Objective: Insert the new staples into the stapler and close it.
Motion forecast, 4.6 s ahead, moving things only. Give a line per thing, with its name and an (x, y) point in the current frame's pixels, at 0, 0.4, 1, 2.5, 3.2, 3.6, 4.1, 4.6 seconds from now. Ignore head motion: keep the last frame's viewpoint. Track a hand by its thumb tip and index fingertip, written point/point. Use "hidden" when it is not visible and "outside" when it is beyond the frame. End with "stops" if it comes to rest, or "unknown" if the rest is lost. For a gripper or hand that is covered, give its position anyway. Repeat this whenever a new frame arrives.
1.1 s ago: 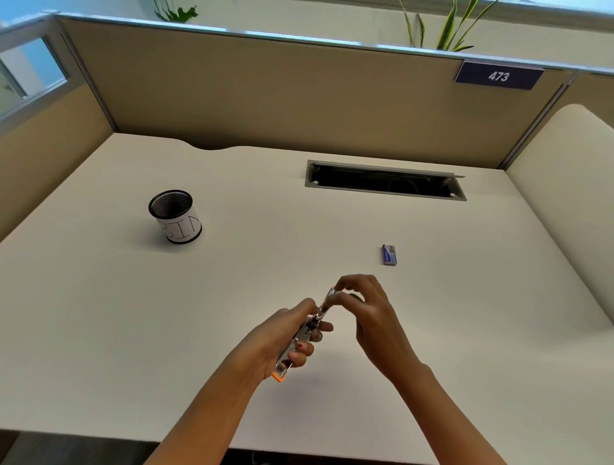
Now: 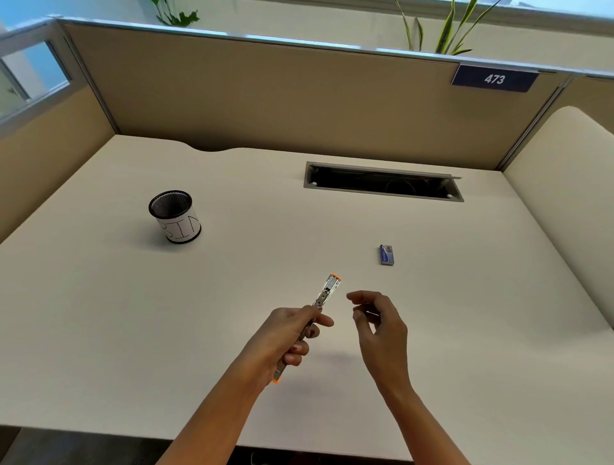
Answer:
orange and silver stapler: (309, 324) (313, 321) (315, 320) (344, 291) (357, 288) (374, 290) (372, 295) (366, 298)
left hand: (319, 306)/(332, 325) (322, 301)/(324, 333) (314, 296)/(340, 321) (312, 308)/(321, 310) (286, 317)/(306, 316) (282, 315)/(290, 308) (289, 326)/(273, 295) (283, 326)/(271, 303)
right hand: (358, 313)/(350, 297) (348, 295)/(342, 279) (351, 281)/(344, 261) (339, 292)/(340, 272) (345, 290)/(359, 273) (368, 289)/(375, 286) (365, 292)/(374, 294) (359, 297)/(381, 282)

